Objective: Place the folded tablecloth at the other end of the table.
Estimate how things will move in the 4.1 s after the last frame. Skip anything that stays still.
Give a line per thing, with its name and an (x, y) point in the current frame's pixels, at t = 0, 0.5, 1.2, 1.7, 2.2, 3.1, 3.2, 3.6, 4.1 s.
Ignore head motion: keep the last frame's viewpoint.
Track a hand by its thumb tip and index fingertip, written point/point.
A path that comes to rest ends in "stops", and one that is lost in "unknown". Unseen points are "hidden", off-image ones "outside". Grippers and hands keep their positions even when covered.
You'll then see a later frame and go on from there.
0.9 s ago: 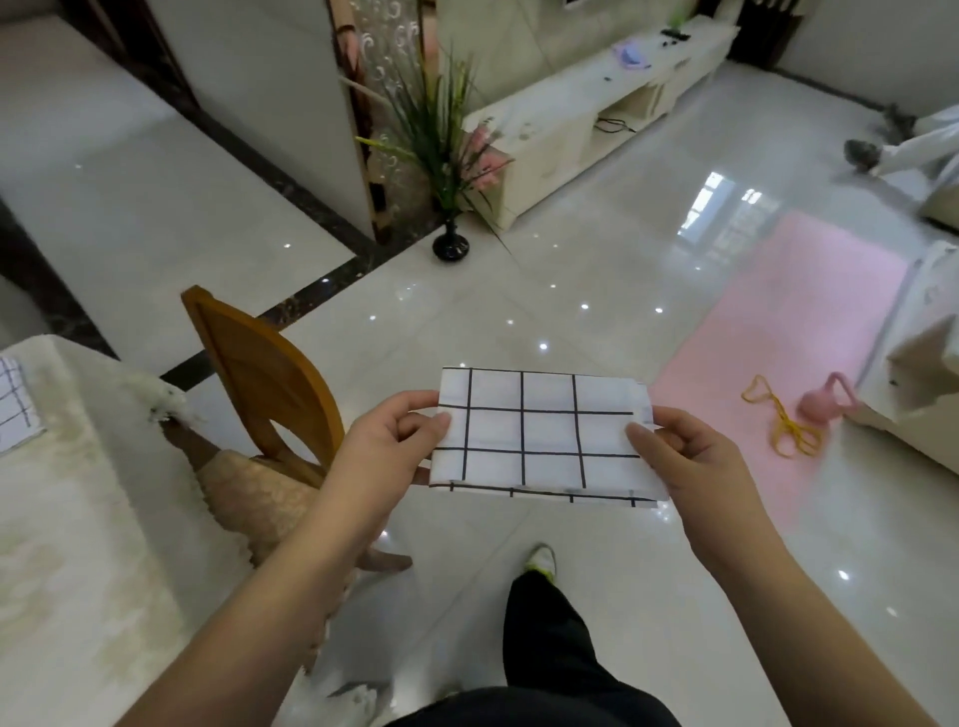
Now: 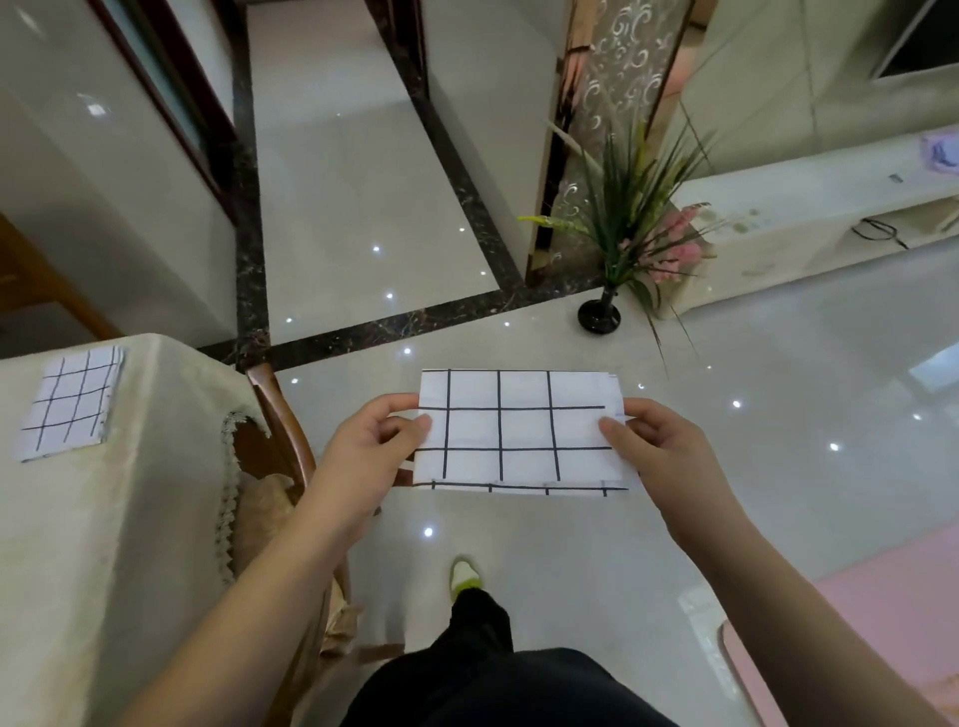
folded white grid-pattern tablecloth: (520, 430) (482, 277) (427, 165) (272, 167) (169, 191) (67, 340) (70, 364) (77, 398) (77, 401)
left hand: (425, 412)/(425, 390) (407, 278)/(404, 267) (371, 182)/(372, 178) (224, 192)/(223, 191) (132, 226)/(128, 226) (33, 388)/(32, 392) (33, 411)/(34, 419) (43, 449)/(44, 461) (55, 406)/(22, 422)
right hand: (604, 423)/(595, 411) (543, 256)/(536, 248) (462, 134)/(455, 130) (298, 132)/(290, 130) (183, 154)/(173, 154) (75, 299)/(75, 304) (78, 323)/(81, 327) (79, 359)/(83, 357) (60, 393)/(46, 404)

